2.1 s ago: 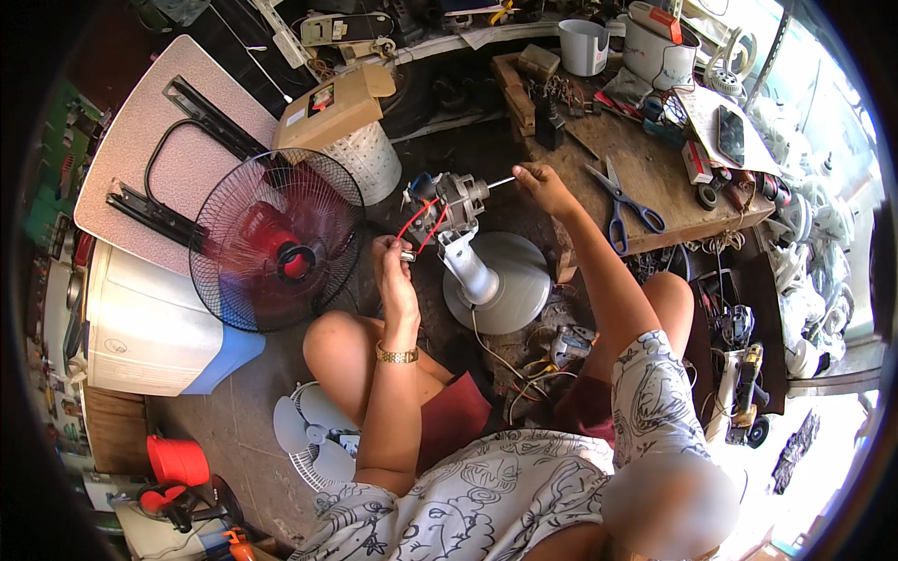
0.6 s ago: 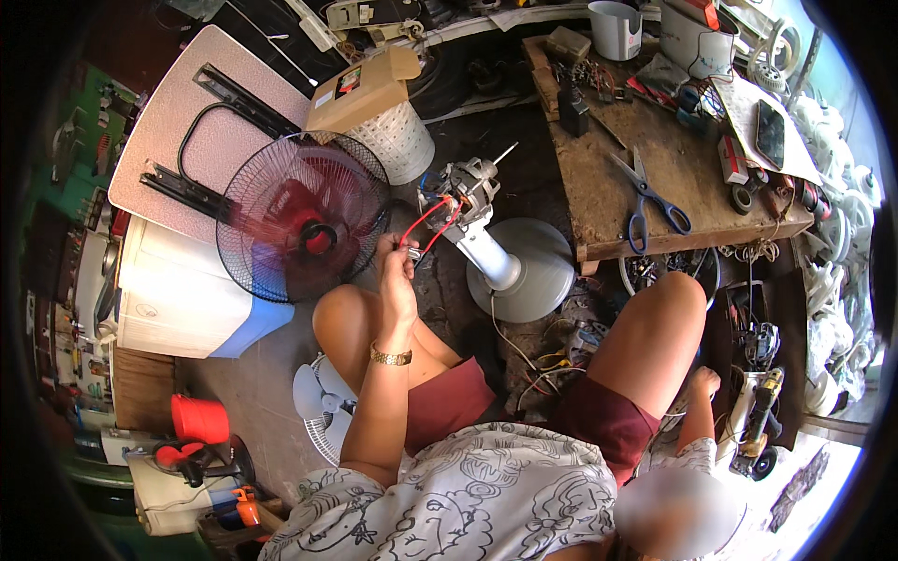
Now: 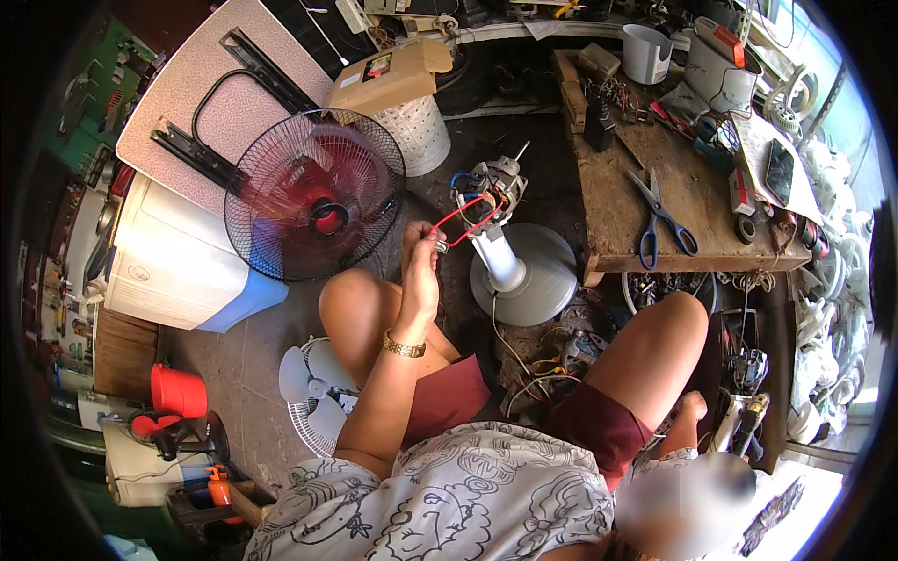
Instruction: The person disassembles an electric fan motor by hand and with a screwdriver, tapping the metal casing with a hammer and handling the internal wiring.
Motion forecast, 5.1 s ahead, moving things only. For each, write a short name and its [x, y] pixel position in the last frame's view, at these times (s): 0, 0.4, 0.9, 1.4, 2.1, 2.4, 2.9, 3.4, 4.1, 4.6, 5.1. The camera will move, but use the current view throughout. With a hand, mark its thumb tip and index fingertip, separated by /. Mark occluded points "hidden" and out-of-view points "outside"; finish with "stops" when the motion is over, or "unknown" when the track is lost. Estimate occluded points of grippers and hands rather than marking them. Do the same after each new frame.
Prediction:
white fan stand with exposed motor: [492, 240] [489, 242] [486, 240] [498, 231] [443, 270] [433, 278] [414, 286] [418, 279] [430, 273] [453, 274] [474, 259]
left hand: [428, 235]/[435, 232] [437, 238]/[444, 237] [478, 259]/[456, 239] [500, 227]/[489, 211] [428, 245]/[427, 209] [426, 251]/[424, 214] [420, 258]/[417, 219] [428, 262]/[426, 222] [432, 253]/[422, 214] [450, 261]/[442, 222] [474, 240]/[471, 218]
right hand: [689, 402]/[688, 404] [681, 395]/[690, 402] [666, 178]/[653, 172] [511, 154]/[505, 149] [522, 176]/[526, 183] [517, 189]/[526, 202] [488, 225]/[495, 212] [502, 214]/[509, 205] [520, 218]/[528, 204] [551, 183]/[570, 217] [561, 212]/[568, 236]

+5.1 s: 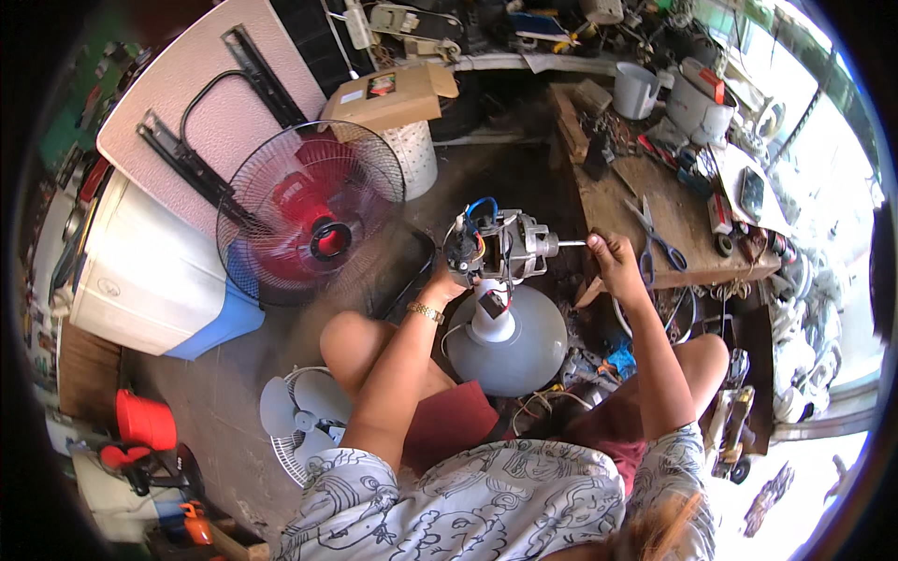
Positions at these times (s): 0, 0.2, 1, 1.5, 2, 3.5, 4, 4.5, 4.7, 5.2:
white fan stand with exposed motor: [498, 280] [505, 287] [528, 274] [514, 262] [499, 255] [525, 278] [523, 279] [490, 198] [490, 172] [483, 165]
left hand: [491, 263]/[488, 241] [495, 271]/[495, 256] [489, 233]/[517, 196] [477, 240]/[500, 187] [471, 244]/[494, 190] [505, 248]/[539, 197] [500, 247]/[538, 183] [488, 144]/[495, 87] [488, 120]/[483, 72] [512, 119]/[496, 100]
right hand: [591, 237]/[594, 258] [587, 249]/[591, 270] [561, 245]/[566, 231] [550, 235]/[554, 233] [550, 240]/[550, 232] [576, 255]/[581, 248] [606, 304]/[629, 272] [647, 339]/[663, 314] [650, 341]/[664, 318] [651, 355]/[662, 334]

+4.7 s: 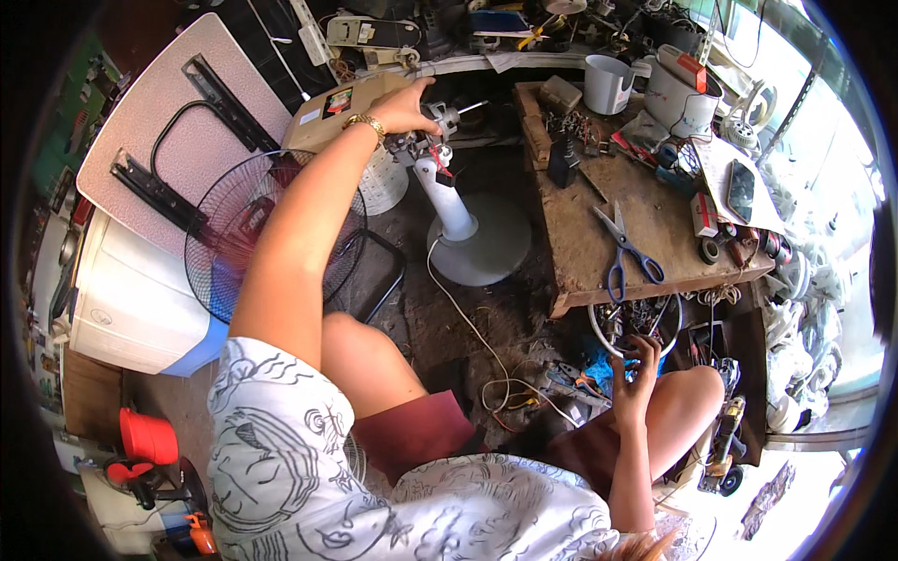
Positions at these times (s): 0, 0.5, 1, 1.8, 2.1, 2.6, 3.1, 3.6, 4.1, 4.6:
white fan stand with exposed motor: [442, 189] [444, 178] [469, 176] stops
white power cord: [491, 353] [491, 353] [510, 350] [545, 382] [502, 321] [448, 181] [423, 7] [470, 91] [449, 236] [449, 236]
left hand: [438, 134]/[433, 82] [473, 127]/[458, 108] [504, 113]/[481, 79] [551, 376]/[560, 367] [446, 248]/[449, 257] [342, 112]/[353, 120] [372, 75]/[373, 74] [448, 165]/[444, 144] [456, 179]/[454, 152] [517, 290]/[515, 267]
right hand: [620, 363]/[635, 339] [625, 374]/[637, 352] [558, 417]/[562, 413] [607, 389]/[603, 379] [664, 367]/[656, 353] [567, 314]/[561, 313] [529, 105]/[535, 104] [506, 143]/[521, 138] [651, 329]/[639, 332] [687, 393]/[660, 357]

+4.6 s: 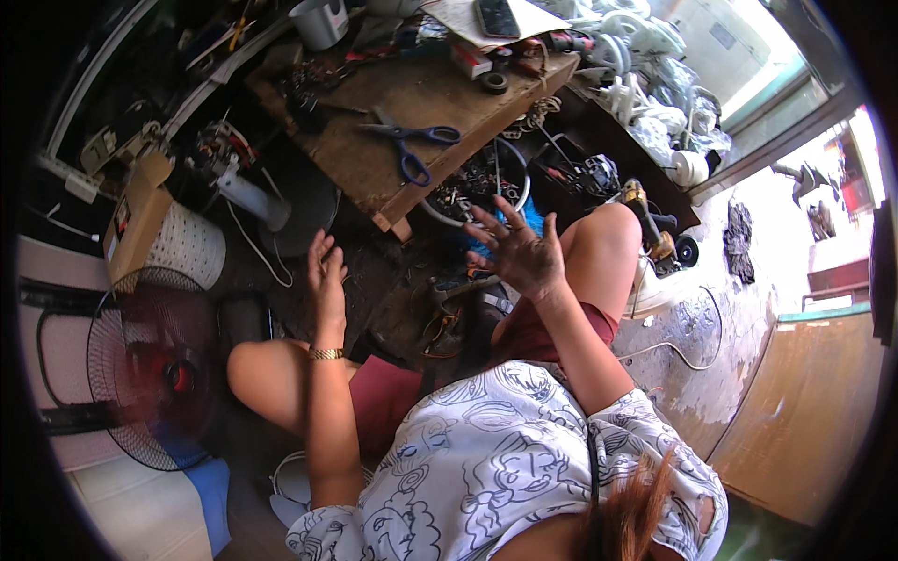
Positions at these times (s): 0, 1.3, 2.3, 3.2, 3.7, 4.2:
blue-handled scissors: [403, 137] [403, 137] [413, 98] [407, 88] [404, 86] [417, 83]
small black bottle: [309, 112] [309, 112] [309, 112] [316, 32] [310, 40] [315, 119]
left hand: [332, 248]/[320, 231] [448, 285]/[433, 241] [326, 163]/[281, 146] [333, 39]/[292, 23] [329, 48]/[292, 34] [337, 126]/[284, 109]
right hand: [558, 209]/[502, 199] [484, 249]/[427, 257] [424, 127]/[417, 101] [418, 122]/[421, 93] [418, 120]/[422, 92] [436, 112]/[436, 94]

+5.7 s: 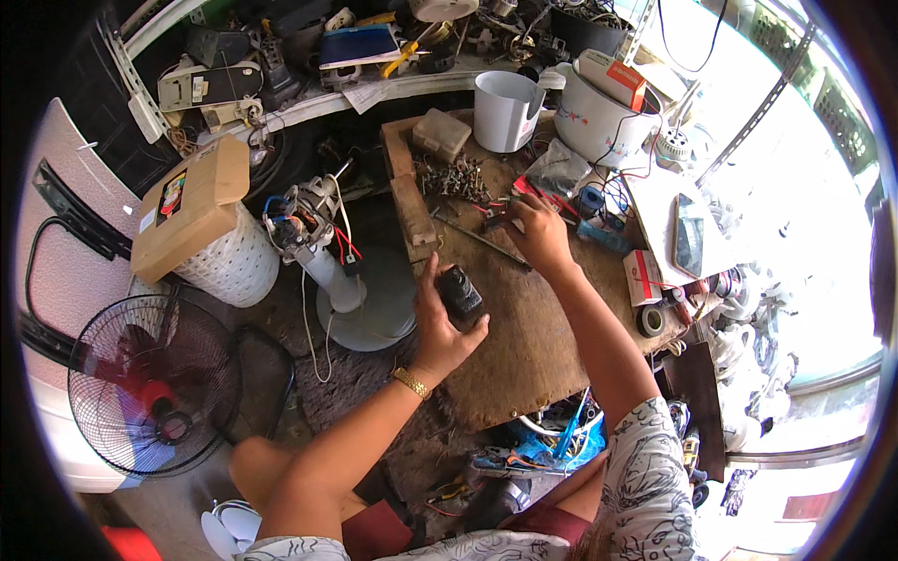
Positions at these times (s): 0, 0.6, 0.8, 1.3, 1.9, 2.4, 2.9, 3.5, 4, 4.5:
small black bottle: [459, 296] [455, 295] [454, 299] [456, 289] [450, 288] [445, 289] [446, 284] [451, 280] [520, 153] [508, 148]
thin metal rod: [483, 241] [483, 241] [483, 241] [477, 246] [500, 301] [500, 301] [500, 301] [495, 291] [501, 288] [502, 286]
left hand: [481, 316]/[432, 254] [478, 318]/[427, 259] [476, 316]/[426, 256] [477, 312]/[430, 251] [471, 308]/[425, 250] [467, 310]/[423, 253] [465, 303]/[423, 250] [473, 297]/[432, 244] [531, 182]/[501, 123] [517, 169]/[487, 108]
right hand: [508, 223]/[508, 208] [512, 154]/[512, 157] [522, 149]/[528, 147] [506, 272]/[514, 261] [559, 213]/[561, 206] [504, 222]/[516, 191] [478, 233]/[495, 198] [512, 295]/[519, 269] [519, 309]/[526, 286] [515, 309]/[524, 285]

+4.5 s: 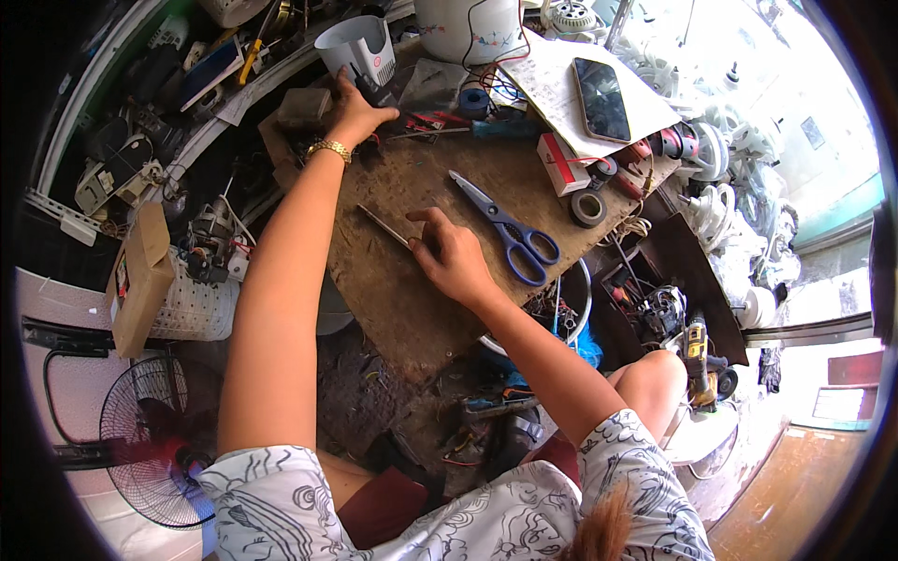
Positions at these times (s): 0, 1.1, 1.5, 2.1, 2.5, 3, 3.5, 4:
small black bottle: [373, 91] [342, 104] [342, 104] [342, 104] [342, 104] hidden hidden hidden
thin metal rod: [389, 230] [458, 247] [431, 227] [436, 233] [388, 389] [337, 435] [373, 472] [489, 495]
left hand: [388, 107]/[335, 65] [380, 238]/[369, 235] [354, 207]/[347, 210] [327, 174]/[324, 164] [422, 406]/[428, 382] [334, 439]/[321, 423] [375, 475]/[359, 457] [469, 501]/[476, 490]
right hand: [414, 247]/[414, 219] [476, 264]/[488, 256] [454, 255]/[463, 241] [452, 262]/[458, 244] [434, 409]/[433, 389] [815, 385]/[819, 364] [479, 473]/[476, 457] [532, 476]/[525, 461]

